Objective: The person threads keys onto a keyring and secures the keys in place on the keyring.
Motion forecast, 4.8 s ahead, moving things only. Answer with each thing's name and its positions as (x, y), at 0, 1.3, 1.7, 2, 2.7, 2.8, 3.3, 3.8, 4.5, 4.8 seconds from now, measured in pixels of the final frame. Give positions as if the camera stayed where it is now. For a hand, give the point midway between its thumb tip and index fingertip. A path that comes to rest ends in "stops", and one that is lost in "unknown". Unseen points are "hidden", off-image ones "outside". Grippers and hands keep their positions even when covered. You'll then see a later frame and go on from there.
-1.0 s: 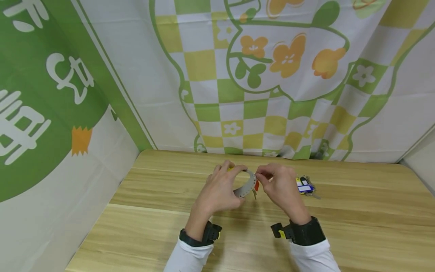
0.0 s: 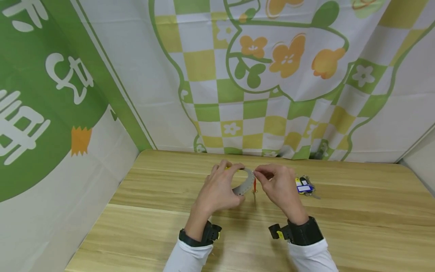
grey perforated metal keyring plate: (244, 181) (244, 182) (242, 181) (244, 181) (242, 181) (242, 181) (243, 181) (243, 182) (238, 177) (238, 174)
right hand: (247, 171) (248, 174) (246, 172) (247, 172) (246, 172) (246, 172) (247, 171) (246, 172) (285, 168) (300, 176)

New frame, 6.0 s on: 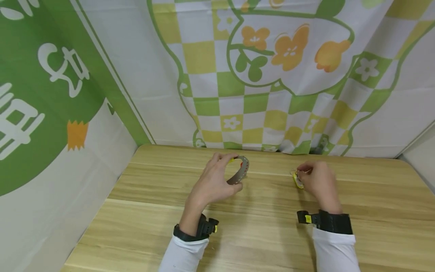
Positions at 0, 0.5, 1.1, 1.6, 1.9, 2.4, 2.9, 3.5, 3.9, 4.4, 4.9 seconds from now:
key with blue tag: hidden (285, 173) (277, 171) (274, 170) (274, 170) (270, 172) (268, 173) (263, 176) (257, 180) (255, 182) (254, 183)
right hand: (290, 170) (280, 160) (272, 157) (268, 157) (268, 158) (267, 160) (265, 160) (260, 164) (256, 168) (253, 170) (251, 171)

